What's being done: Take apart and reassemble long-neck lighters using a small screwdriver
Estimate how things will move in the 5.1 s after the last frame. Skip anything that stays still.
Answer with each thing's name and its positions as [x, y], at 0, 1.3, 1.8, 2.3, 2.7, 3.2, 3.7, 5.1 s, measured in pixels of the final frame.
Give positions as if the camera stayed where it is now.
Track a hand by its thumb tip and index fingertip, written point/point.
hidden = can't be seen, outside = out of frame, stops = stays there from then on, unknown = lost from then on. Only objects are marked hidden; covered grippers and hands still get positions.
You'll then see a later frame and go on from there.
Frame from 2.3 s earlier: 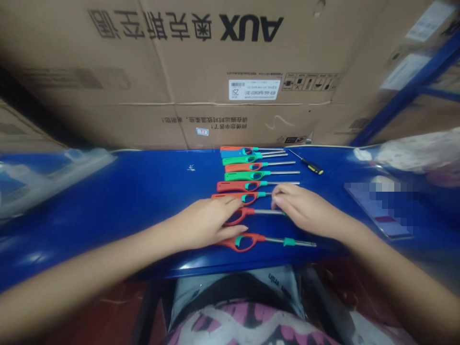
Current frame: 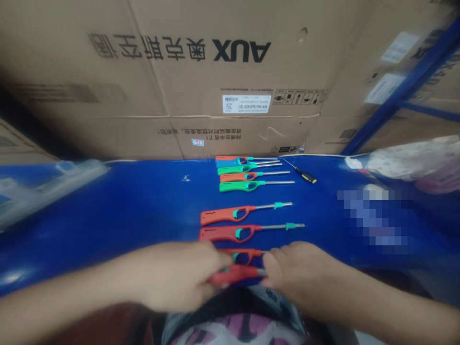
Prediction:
red long-neck lighter: [234, 275] [230, 200] stops
green long-neck lighter: [243, 186] [244, 249] [238, 298] [217, 294] [231, 187] [226, 190] stops
orange long-neck lighter: [241, 177] [241, 177] [241, 177] [241, 177] [241, 177] [242, 181] [214, 278] [224, 178]
green long-neck lighter: [238, 170] [238, 170] [238, 170] [238, 170] [238, 170] [238, 170] [238, 170] [235, 263]
right hand: [262, 280]/[275, 276] [254, 257]/[263, 253] [251, 303]/[262, 290] [261, 291]/[274, 281] [265, 172]/[262, 171] [258, 184]/[259, 185] [267, 288]/[278, 284] [255, 271]/[267, 263]

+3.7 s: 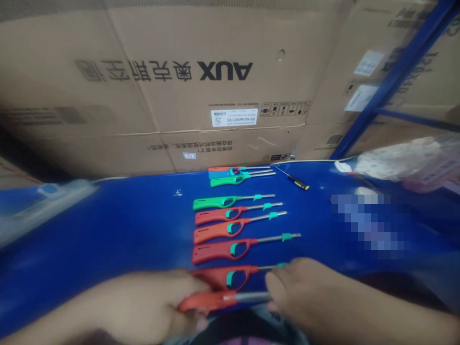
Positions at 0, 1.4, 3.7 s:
orange long-neck lighter: [208, 302] [217, 191] [217, 191]
green long-neck lighter: [231, 180] [230, 282] [215, 180]
blue long-neck lighter: [228, 173] [228, 173] [206, 264]
left hand: [208, 324]/[210, 324] [219, 300]/[228, 289] [196, 285]/[214, 264]
right hand: [265, 308]/[277, 301] [252, 290]/[264, 279] [254, 266]/[258, 256]

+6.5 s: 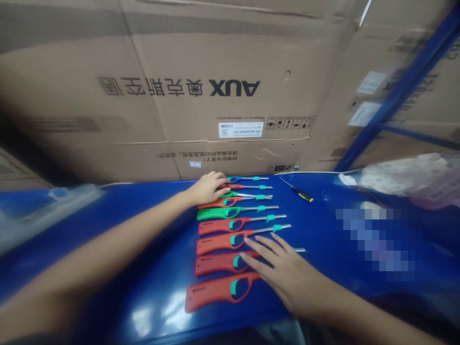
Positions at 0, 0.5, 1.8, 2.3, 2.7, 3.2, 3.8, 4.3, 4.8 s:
orange-red long-neck lighter: [226, 289] [226, 289] [237, 284] [237, 287] [239, 291] [239, 292] [239, 290] [242, 278] [234, 256]
left hand: [230, 191]/[232, 184] [236, 199]/[230, 182] [228, 287]/[231, 275] [240, 283]/[238, 273] [241, 287]/[237, 278] [239, 288]/[240, 282] [246, 291]/[252, 269] [248, 283]/[249, 260] [234, 254]/[241, 237]
right hand: [267, 279]/[241, 259] [268, 261]/[246, 242] [248, 287]/[247, 267] [249, 285]/[246, 266] [249, 291]/[246, 271] [248, 293]/[247, 275] [248, 290]/[247, 272] [272, 264]/[267, 261] [270, 267]/[261, 263]

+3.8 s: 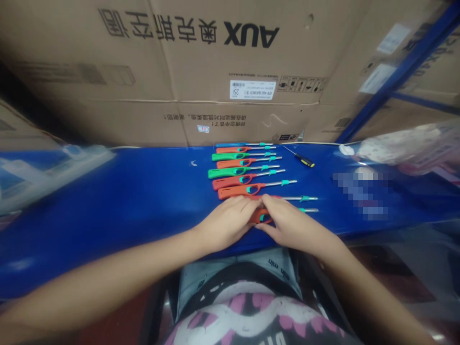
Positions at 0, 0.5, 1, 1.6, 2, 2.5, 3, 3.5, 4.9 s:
orange-red long-neck lighter: [256, 215] [258, 208] [252, 192] [254, 200] [255, 199] [245, 187] [251, 195] [251, 201] [250, 215]
metal lighter nozzle with wires: hidden hidden [298, 210] [305, 211] [299, 207] [324, 190] [281, 218] [293, 216] [324, 138]
left hand: [258, 222]/[262, 208] [260, 216]/[259, 203] [249, 194]/[253, 185] [252, 216]/[254, 201] [252, 215]/[256, 200] [248, 206]/[247, 200] [263, 215]/[259, 208] [253, 218]/[249, 210] [244, 223]/[246, 214]
right hand: [258, 224]/[257, 212] [279, 205]/[274, 204] [276, 208]/[268, 207] [274, 205]/[270, 207] [278, 200]/[275, 203] [311, 188]/[311, 193] [258, 217]/[258, 210] [261, 220]/[260, 212] [301, 131]/[300, 128]

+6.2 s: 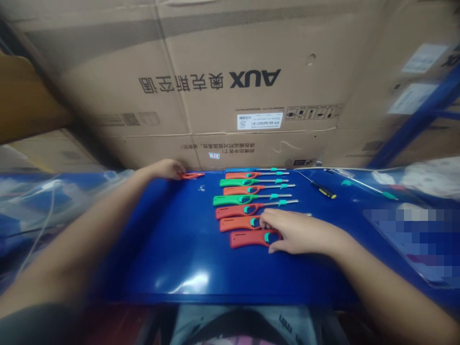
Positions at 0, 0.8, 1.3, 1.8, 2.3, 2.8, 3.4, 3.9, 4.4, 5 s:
orange-red long-neck lighter: hidden [186, 176] [196, 174] [184, 175] stops
dark red long-neck lighter: [259, 239] [258, 238] [253, 238] [251, 240] [249, 233] [235, 210] [239, 219] [224, 207] [224, 211] [235, 226]
metal lighter nozzle with wires: hidden hidden hidden hidden hidden [276, 217] [277, 217] [285, 196] [261, 224] [262, 233]
right hand: [272, 254]/[268, 234] [271, 254]/[267, 234] [264, 252]/[265, 235] [259, 250]/[262, 237] [256, 239]/[255, 227] [250, 223]/[254, 228] [249, 222]/[253, 229] [263, 200]/[273, 208] [240, 234]/[245, 220] [247, 239]/[246, 235]

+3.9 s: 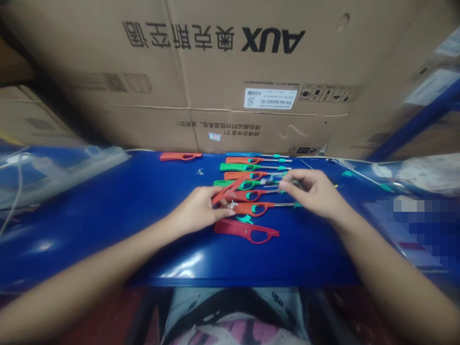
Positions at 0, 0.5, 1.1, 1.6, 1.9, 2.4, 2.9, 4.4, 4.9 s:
dark red long-neck lighter: [227, 192] [228, 196] [238, 212] [238, 209] [242, 218] [250, 238] [250, 234] [243, 227] [247, 238]
metal lighter nozzle with wires: [300, 183] [272, 211] [267, 220] [271, 225] [330, 162] [344, 163] [353, 175] stops
left hand: [238, 212]/[234, 204] [253, 215]/[251, 206] [234, 230]/[239, 220] [238, 226]/[238, 217] [236, 227]/[242, 221] [245, 247]/[258, 231] [242, 249]/[252, 229] [238, 235]/[244, 226] [235, 247]/[245, 232]
right hand: [272, 187]/[281, 195] [245, 220]/[250, 206] [249, 225]/[248, 222] [253, 230]/[256, 228] [310, 160]/[313, 162] [328, 163]/[334, 160] [260, 186]/[262, 183] [255, 217]/[259, 208] [255, 218]/[260, 207]

